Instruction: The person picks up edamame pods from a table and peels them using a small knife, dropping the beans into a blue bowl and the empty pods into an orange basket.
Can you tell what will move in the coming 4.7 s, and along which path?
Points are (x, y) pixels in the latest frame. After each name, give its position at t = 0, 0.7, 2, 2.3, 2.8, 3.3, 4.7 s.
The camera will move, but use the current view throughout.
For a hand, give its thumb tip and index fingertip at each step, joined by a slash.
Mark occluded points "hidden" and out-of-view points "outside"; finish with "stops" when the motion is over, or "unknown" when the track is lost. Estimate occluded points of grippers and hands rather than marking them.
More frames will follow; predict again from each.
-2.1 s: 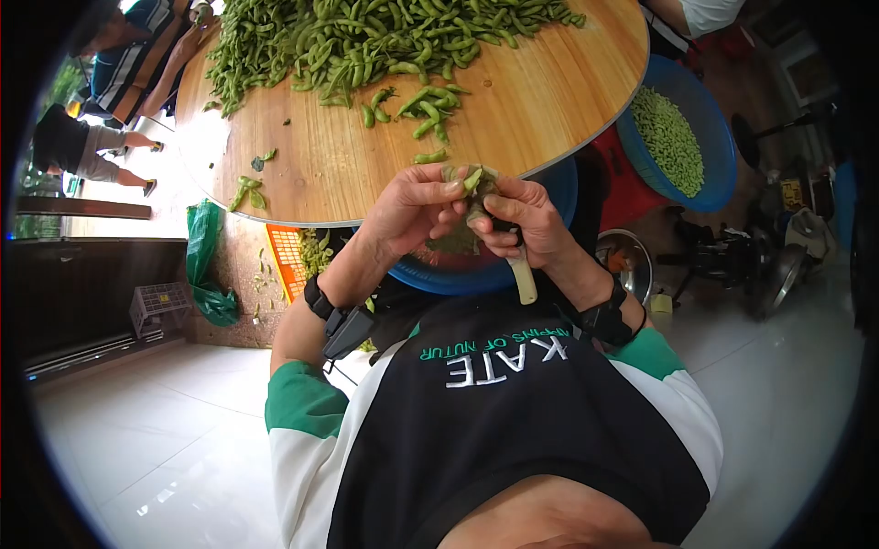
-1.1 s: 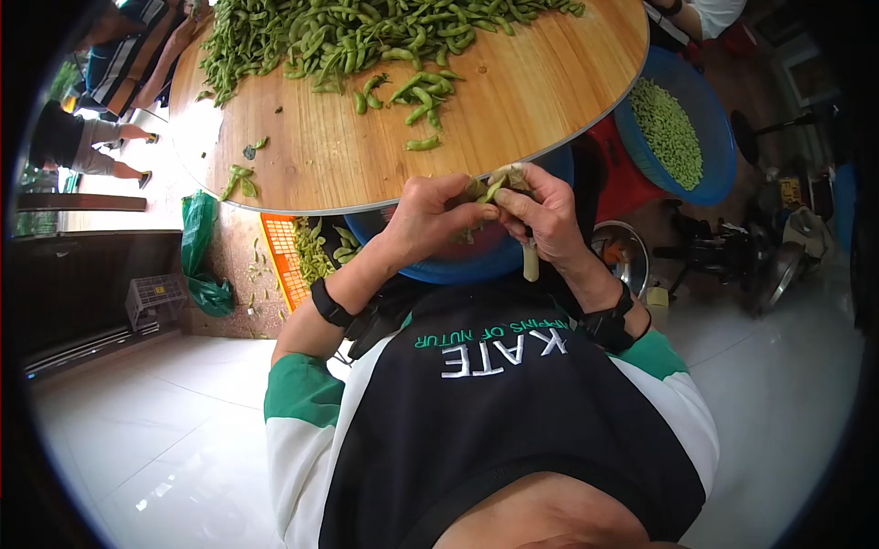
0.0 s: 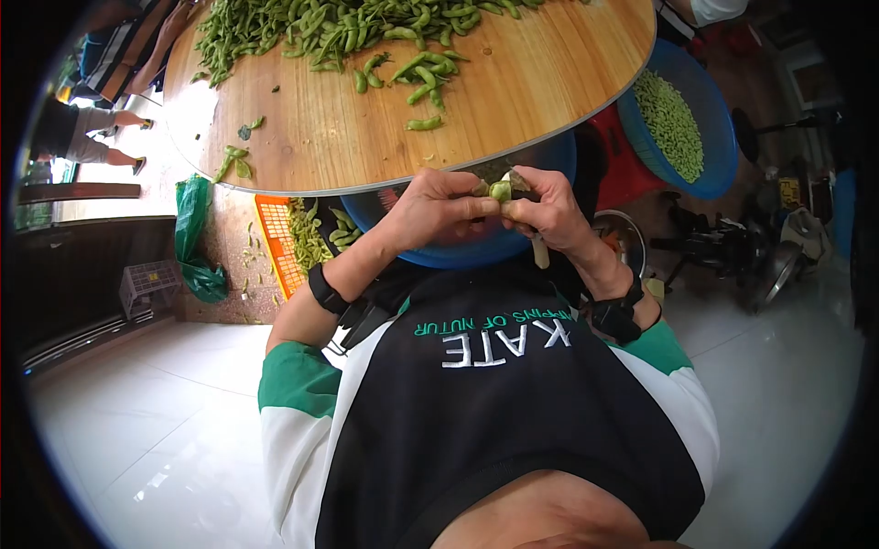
green edamame pod: (499, 194) (489, 200) (477, 193) (477, 188) (470, 190) hidden hidden
green edamame pod: (424, 124) (424, 124) (424, 124) (424, 124) (424, 124) (424, 124) (475, 160)
left hand: (495, 203)/(485, 211) (483, 203)/(486, 190) (473, 193)/(472, 184) (469, 184)/(472, 186) (462, 195)/(462, 199) (417, 134)/(415, 119) (470, 173)/(459, 154)
right hand: (509, 207)/(506, 206) (501, 200)/(495, 197) (495, 208)/(469, 178) (495, 206)/(468, 174) (485, 202)/(482, 181) (488, 193)/(468, 180) (500, 176)/(474, 160)

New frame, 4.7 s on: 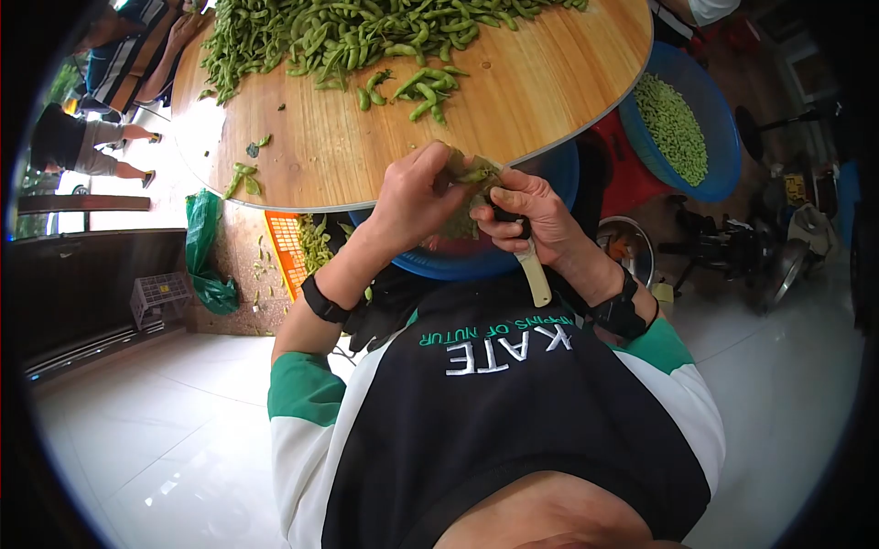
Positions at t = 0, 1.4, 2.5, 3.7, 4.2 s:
small knife with cream handle: (533, 274) (521, 258) (537, 258) (518, 262) (518, 265)
green edamame pod: (475, 176) (487, 151) (285, 174) stops
green edamame pod: (422, 108) (422, 108) (422, 108) (461, 166) (466, 167)
left hand: (471, 187)/(460, 170) (478, 148)/(469, 149) (382, 144)/(378, 131) (445, 177)/(441, 162) (454, 180)/(450, 181)
right hand: (500, 190)/(474, 175) (511, 172)/(482, 139) (495, 192)/(473, 168) (487, 183)/(458, 168) (484, 193)/(458, 164)

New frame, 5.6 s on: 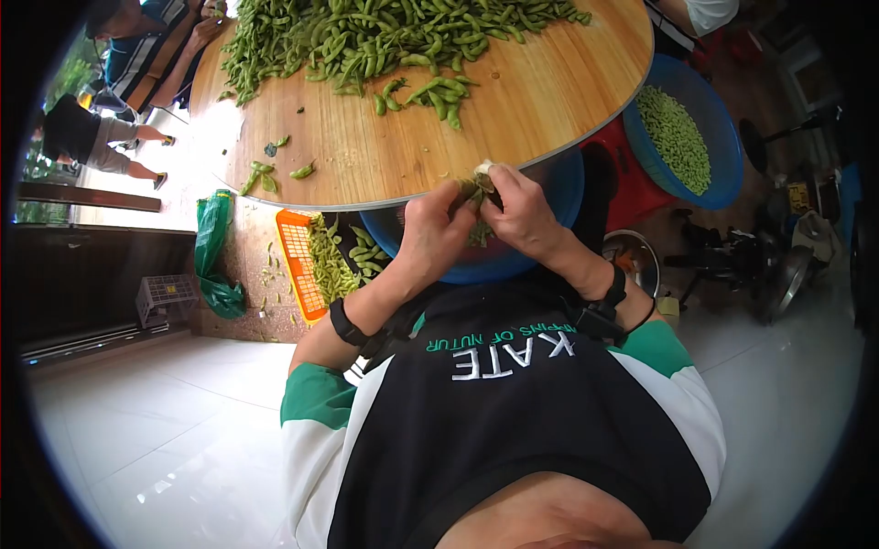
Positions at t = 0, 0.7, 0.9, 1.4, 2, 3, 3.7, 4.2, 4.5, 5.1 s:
small knife with cream handle: hidden (552, 260) (541, 242) (530, 242) (518, 254) (522, 224) (545, 252) (529, 253) (523, 263) (521, 250)
green edamame pod: hidden hidden (440, 93) (475, 145) (479, 160) (444, 188) hidden hidden hidden hidden
green edamame pod: hidden hidden (480, 107) (480, 107) (480, 107) (480, 107) (483, 100) (486, 147) (480, 154) (486, 162)
left hand: (470, 206)/(465, 204) (423, 109)/(441, 97) (436, 106)/(445, 94) (464, 152)/(469, 155) (461, 164)/(471, 163) (439, 203)/(436, 197) (487, 111)/(472, 102) (474, 157)/(476, 158) (467, 167)/(469, 165) (464, 166)/(477, 163)
right hand: (485, 193)/(485, 175) (488, 204)/(483, 192) (511, 173)/(493, 157) (498, 166)/(473, 156) (497, 183)/(472, 162) (485, 181)/(480, 171) (511, 184)/(492, 182) (508, 171)/(483, 163) (499, 181)/(478, 174) (501, 188)/(480, 168)

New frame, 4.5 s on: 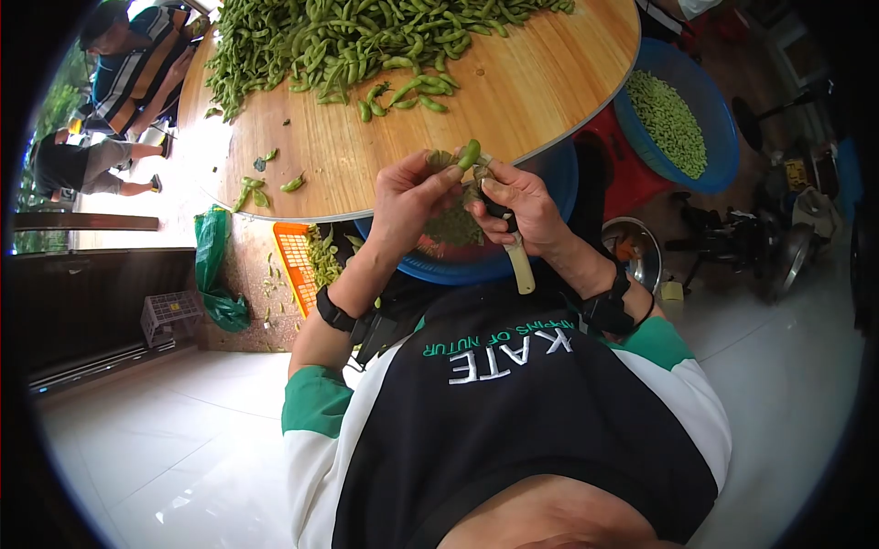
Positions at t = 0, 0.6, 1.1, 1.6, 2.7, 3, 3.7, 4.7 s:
small knife with cream handle: (519, 264) (515, 251) (532, 248) (546, 246) (523, 250) (521, 260) (515, 269) (533, 246)
green edamame pod: (468, 155) (475, 163) (467, 176) hidden hidden hidden hidden hidden
green edamame pod: (405, 89) (405, 89) (405, 89) (405, 89) (471, 144) (469, 152) (468, 154) (484, 176)
left hand: (456, 169)/(458, 167) (452, 170)/(465, 165) (457, 178)/(458, 184) (338, 221)/(337, 213) (453, 150)/(460, 159) (443, 156)/(455, 159) (456, 181)/(446, 173) (469, 204)/(466, 195)
right hand: (489, 182)/(467, 176) (492, 189)/(468, 170) (482, 200)/(469, 166) (508, 184)/(494, 165) (499, 163)/(467, 146) (493, 169)/(465, 157) (489, 171)/(469, 166) (481, 194)/(478, 171)

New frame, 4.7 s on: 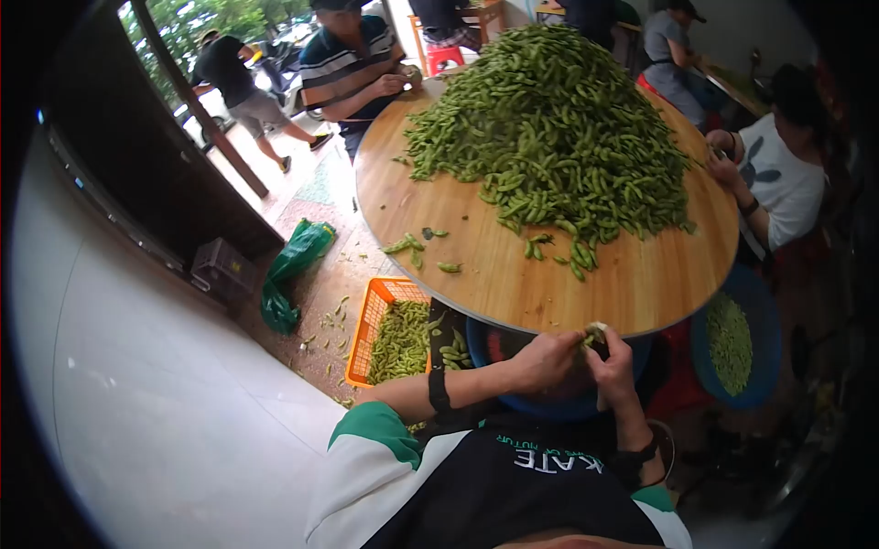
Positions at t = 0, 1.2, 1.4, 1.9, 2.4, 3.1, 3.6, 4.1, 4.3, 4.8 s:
small knife with cream handle: (602, 398) hidden hidden (601, 404) (602, 393) (596, 401) (592, 405) (591, 412) (584, 411) hidden
green edamame pod: (591, 338) (584, 363) (557, 351) hidden hidden hidden hidden hidden hidden hidden
green edamame pod: (577, 270) (577, 270) (577, 270) (577, 270) (599, 294) (586, 316) (586, 323) (587, 323) (582, 324) (577, 340)
left hand: (576, 352)/(577, 345) (559, 362)/(575, 355) (542, 364)/(559, 356) (520, 307)/(545, 299) (597, 304)/(594, 298) (581, 325)/(581, 326) (577, 326)/(577, 326) (577, 335)/(580, 324) (575, 335)/(569, 331) (566, 348)/(558, 347)
right hand: (586, 349)/(591, 332) (602, 351)/(603, 341) (596, 355)/(595, 346) (593, 352)/(586, 341) (614, 333)/(604, 318) (602, 339)/(586, 323) (598, 344)/(583, 327) (601, 340)/(588, 324) (595, 344)/(584, 329) (585, 343)/(592, 325)

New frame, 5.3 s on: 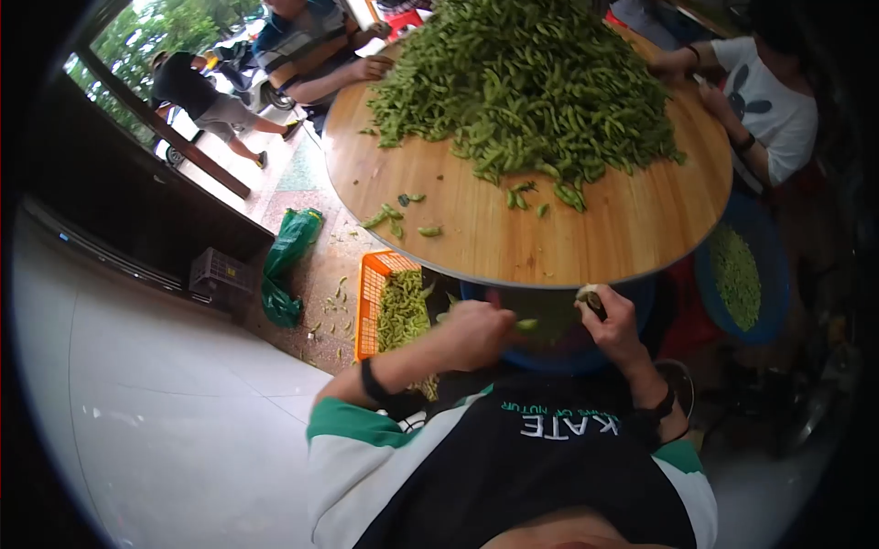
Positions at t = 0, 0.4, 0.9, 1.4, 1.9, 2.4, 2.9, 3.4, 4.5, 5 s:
small green edamame pod: (543, 210) (543, 210) (568, 243) (582, 269) (579, 272) (589, 285) (567, 282) (573, 293) hidden hidden
short green edamame pod: (511, 199) (511, 199) (511, 199) (511, 199) (511, 199) (511, 199) (511, 199) (511, 199) (533, 209) (582, 271)
left hand: (504, 337)/(496, 333) (540, 241)/(538, 231) (566, 248)/(560, 247) (575, 272)/(572, 278) (571, 274)/(569, 274) (579, 280)/(581, 287) (555, 278)/(555, 285) (568, 298)/(561, 307) (536, 221)/(539, 213) (574, 273)/(573, 275)
right hand: (586, 305)/(588, 292) (574, 303)/(573, 288) (596, 282)/(585, 265) (595, 291)/(581, 275) (589, 291)/(578, 272) (585, 300)/(591, 276) (578, 294)/(575, 284) (582, 298)/(580, 295) (591, 300)/(578, 285) (596, 295)/(582, 273)

